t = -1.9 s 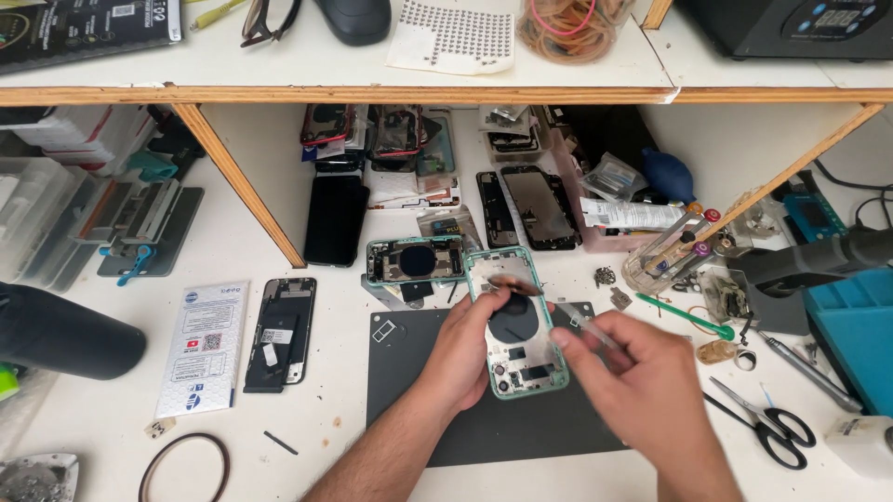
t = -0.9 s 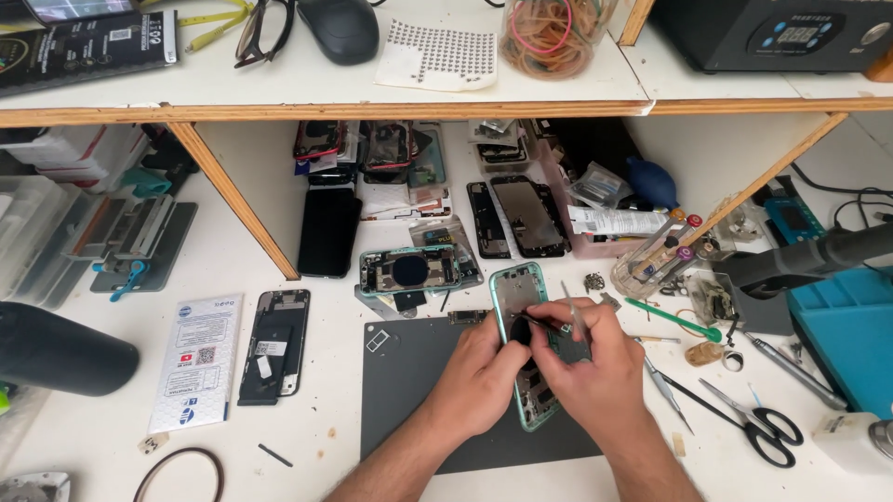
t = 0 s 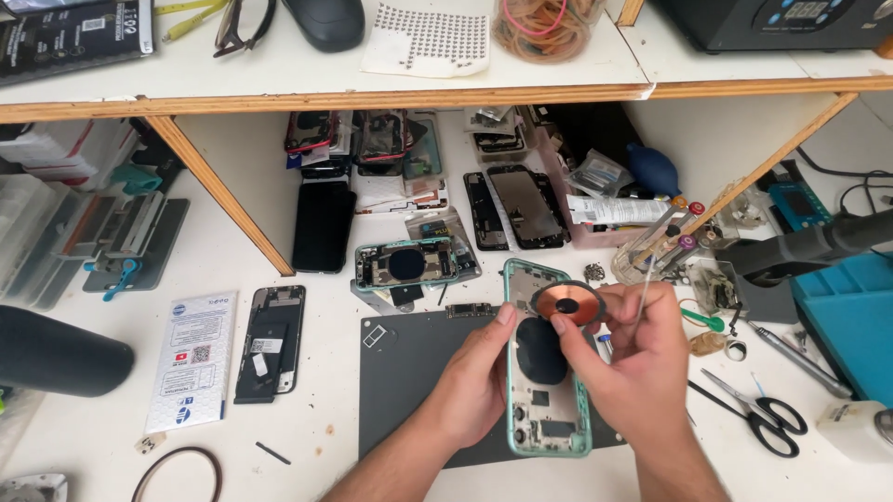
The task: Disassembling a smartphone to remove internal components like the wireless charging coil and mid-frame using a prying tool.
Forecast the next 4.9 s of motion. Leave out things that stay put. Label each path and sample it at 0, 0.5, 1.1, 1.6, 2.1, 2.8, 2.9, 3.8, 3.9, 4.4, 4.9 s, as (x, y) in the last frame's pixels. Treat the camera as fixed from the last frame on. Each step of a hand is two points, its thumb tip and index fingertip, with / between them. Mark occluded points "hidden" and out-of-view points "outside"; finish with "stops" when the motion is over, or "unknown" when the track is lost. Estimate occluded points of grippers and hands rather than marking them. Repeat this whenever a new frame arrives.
empty mint-green phone housing: (546, 360) (558, 389) (557, 393) (538, 379) (505, 373) (491, 343) (490, 345) (492, 357) (492, 357) (497, 359) (488, 349)
round wireless charging coil: (568, 305) (575, 307) (569, 308) (558, 374) (505, 375) (486, 355) (487, 357) (497, 373) (499, 374) (504, 374) (507, 360)
flat metal prying tool: (643, 297) (681, 272) (672, 259) (674, 350) (634, 398) (576, 345) (565, 343) (572, 340) (573, 340) (575, 343) (599, 334)
left hand: (512, 309)/(556, 336) (491, 327)/(564, 318) (482, 333)/(568, 316) (488, 359)/(545, 312) (468, 361)/(542, 348) (465, 389)/(500, 308) (465, 390)/(500, 307) (463, 404)/(500, 324) (463, 404)/(500, 324) (465, 404)/(501, 328) (455, 381)/(496, 321)
right hand: (565, 326)/(624, 320) (595, 327)/(660, 320) (590, 324)/(659, 313) (576, 384)/(660, 378) (553, 429)/(622, 410) (499, 374)/(558, 379) (491, 378)/(546, 382) (506, 371)/(552, 366) (507, 374)/(556, 368) (513, 372)/(558, 367) (529, 360)/(577, 361)

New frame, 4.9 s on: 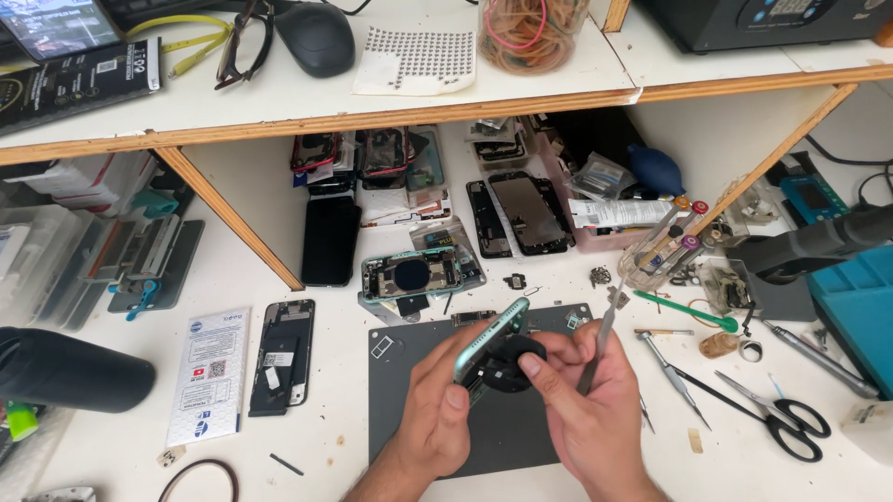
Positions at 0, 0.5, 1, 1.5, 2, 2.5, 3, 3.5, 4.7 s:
empty mint-green phone housing: (488, 354) (479, 347) (435, 352) (453, 421) (457, 439) (456, 435) (170, 377) (194, 392) (189, 400)
round wireless charging coil: (512, 364) (530, 348) (606, 348) (588, 372) (576, 376) (571, 373) (569, 374) (569, 379) (475, 369)
flat metal prying tool: (603, 336) (617, 318) (679, 333) (653, 369) (637, 372) (630, 364) (628, 369) (628, 369) (608, 384)
left hand: (455, 387)/(497, 326) (457, 352)/(492, 323) (423, 357)/(435, 319) (461, 397)/(470, 382) (488, 459)/(466, 405) (469, 478)/(450, 406) (215, 373)/(147, 381) (224, 392)/(180, 397) (471, 376)/(476, 382)
right hand: (534, 364)/(581, 363) (555, 348)/(594, 346) (622, 362)/(659, 357) (605, 383)/(636, 386) (596, 388)/(627, 390) (591, 385)/(622, 387) (589, 385)/(618, 386) (587, 391)/(614, 394) (660, 378)/(663, 375)

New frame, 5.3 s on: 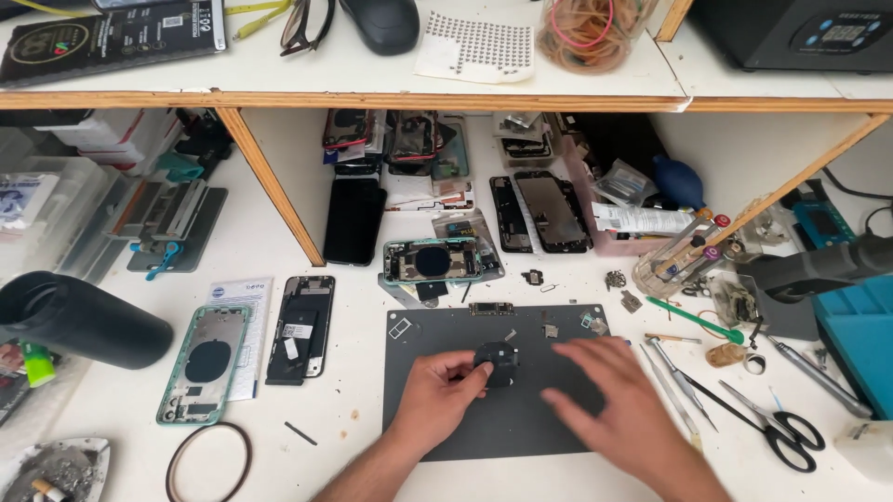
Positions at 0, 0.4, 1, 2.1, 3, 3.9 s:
round wireless charging coil: (495, 364) (507, 378) (547, 342) (592, 324) (503, 382) (503, 383)
mint-green phone housing with components: (431, 261) (431, 261) (432, 259) (500, 354) (494, 386) (496, 386)
left hand: (488, 367)/(496, 369) (497, 380)/(503, 388) (432, 279)/(438, 236) (503, 403)/(497, 337) (471, 384)/(475, 359) (470, 388)/(483, 368)
right hand: (548, 396)/(555, 349) (504, 405)/(504, 351) (544, 369)/(550, 320) (587, 350)/(596, 298) (506, 410)/(503, 356) (505, 411)/(499, 362)

